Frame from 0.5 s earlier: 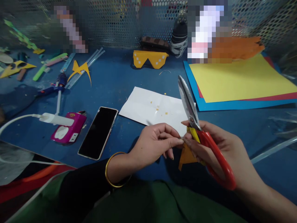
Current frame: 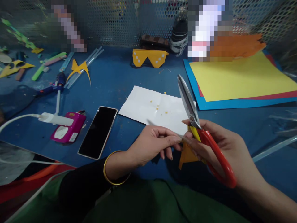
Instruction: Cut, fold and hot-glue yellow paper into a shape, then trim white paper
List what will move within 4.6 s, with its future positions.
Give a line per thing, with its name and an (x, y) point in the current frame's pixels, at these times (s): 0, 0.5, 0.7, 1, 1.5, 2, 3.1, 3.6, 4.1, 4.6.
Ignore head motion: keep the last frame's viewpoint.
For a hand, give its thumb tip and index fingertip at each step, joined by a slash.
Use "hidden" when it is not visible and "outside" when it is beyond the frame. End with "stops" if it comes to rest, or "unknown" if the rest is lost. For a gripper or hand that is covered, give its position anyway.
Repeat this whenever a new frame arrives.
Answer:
scissors with red and yellow handles: (200, 133) (201, 134) (202, 134) (195, 139) (194, 140) (193, 139) (196, 128) (193, 133) (199, 128) (198, 129)
small yellow paper piece: (182, 141) (174, 126) (163, 114) (162, 112) (162, 115) (162, 117) (181, 136) (180, 138) (181, 136) (178, 132)
left hand: (183, 138)/(182, 145) (173, 127)/(172, 132) (163, 116)/(163, 120) (160, 114)/(162, 118) (161, 116)/(162, 120) (161, 117)/(162, 122) (180, 135)/(181, 141) (179, 139)/(180, 144) (177, 128)/(180, 139) (178, 132)/(177, 137)

